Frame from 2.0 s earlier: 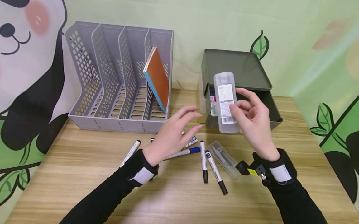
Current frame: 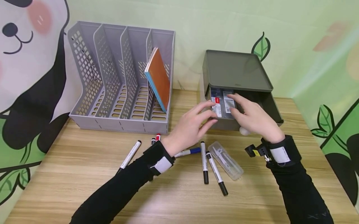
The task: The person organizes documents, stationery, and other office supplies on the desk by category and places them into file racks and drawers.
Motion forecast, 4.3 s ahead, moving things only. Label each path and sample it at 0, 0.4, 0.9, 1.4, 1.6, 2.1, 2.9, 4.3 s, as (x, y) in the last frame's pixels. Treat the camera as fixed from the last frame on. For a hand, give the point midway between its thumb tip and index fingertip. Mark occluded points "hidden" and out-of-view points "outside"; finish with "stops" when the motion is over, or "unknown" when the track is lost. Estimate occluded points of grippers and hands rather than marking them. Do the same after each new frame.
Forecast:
clear plastic compass case: (226, 161) (226, 161) (226, 161) (226, 161) (226, 161) (226, 161) (226, 161) (222, 152)
left hand: (211, 119) (211, 119) (212, 119) (212, 119) (213, 120) (208, 128) (208, 153) (203, 153)
right hand: (223, 103) (224, 104) (225, 107) (224, 108) (225, 111) (226, 123) (217, 147) (220, 152)

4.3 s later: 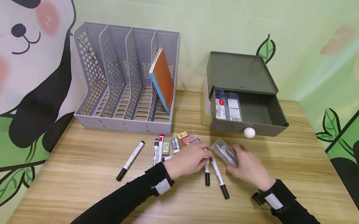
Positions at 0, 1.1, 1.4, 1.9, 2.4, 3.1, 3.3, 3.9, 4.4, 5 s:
clear plastic compass case: (226, 154) (218, 150) (216, 148) (216, 147) (229, 137) (258, 106) (254, 103) (255, 110) (261, 108) (253, 108)
left hand: (207, 155) (205, 137) (203, 134) (204, 132) (207, 120) (221, 120) stops
right hand: (223, 154) (215, 149) (214, 147) (214, 148) (225, 141) (250, 110) (249, 104) (249, 104) (259, 101) (250, 104)

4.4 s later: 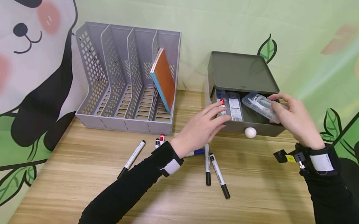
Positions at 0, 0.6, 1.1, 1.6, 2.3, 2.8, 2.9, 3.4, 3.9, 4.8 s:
clear plastic compass case: (263, 108) (254, 108) (249, 107) (250, 106) (251, 104) (251, 104) (251, 104) (251, 104) (251, 104) hidden
dark gray drawer with white knob: (250, 114) (250, 114) (250, 114) (250, 114) (250, 114) (251, 114) (251, 113) (250, 109) (247, 105) (243, 97)
left hand: (222, 121) (222, 121) (221, 121) (221, 121) (221, 121) (221, 121) (222, 121) (222, 113) (222, 103) (218, 92)
right hand: (260, 101) (252, 103) (241, 107) (239, 110) (236, 126) (239, 127) (240, 125) (239, 115) (238, 106) (236, 98)

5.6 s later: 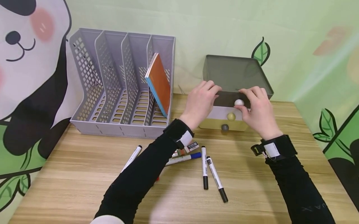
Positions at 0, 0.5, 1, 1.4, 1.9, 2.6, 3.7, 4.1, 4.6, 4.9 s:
white drawer with yellow-green knob: (229, 114) (229, 114) (229, 114) (229, 114) (231, 113) (232, 116) (233, 120) (234, 123) (235, 126) (236, 126)
left hand: (214, 94) (214, 95) (199, 100) (201, 105) (203, 109) (202, 114) (206, 124) (206, 129) (205, 135) (203, 131)
right hand: (232, 100) (232, 100) (244, 110) (233, 117) (225, 113) (227, 120) (230, 126) (229, 131) (231, 136) (231, 136)

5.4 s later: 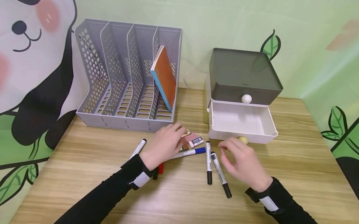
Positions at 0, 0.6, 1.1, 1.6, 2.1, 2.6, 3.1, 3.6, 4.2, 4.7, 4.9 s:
white marker with blue cap: (188, 153) (188, 153) (186, 154) (189, 151) (202, 153) (210, 150) (222, 138) (235, 126) (233, 123) (227, 119) (226, 118)
left hand: (182, 135) (173, 153) (172, 153) (172, 143) (189, 139) (195, 136) (203, 125) (212, 125) (212, 130) stops
right hand: (215, 147) (203, 154) (203, 154) (203, 151) (198, 148) (203, 146) (215, 139) (227, 123) (225, 120) (222, 117) (220, 116)

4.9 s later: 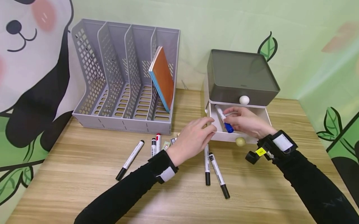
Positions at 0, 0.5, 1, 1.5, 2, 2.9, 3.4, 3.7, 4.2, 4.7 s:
white marker with blue cap: (224, 119) (221, 120) (212, 119) stops
white marker with black cap: (130, 160) (130, 160) (130, 160) (130, 160) (130, 160) (130, 160) (130, 160) (130, 161) (130, 161) (154, 146)
left hand: (211, 130) (210, 130) (210, 130) (208, 129) (190, 128) (140, 141) (135, 158) (132, 161) (131, 161) (153, 148)
right hand: (218, 117) (215, 118) (214, 119) (214, 117) (209, 126) (176, 138) (166, 144) (167, 144) (168, 145) (179, 139)

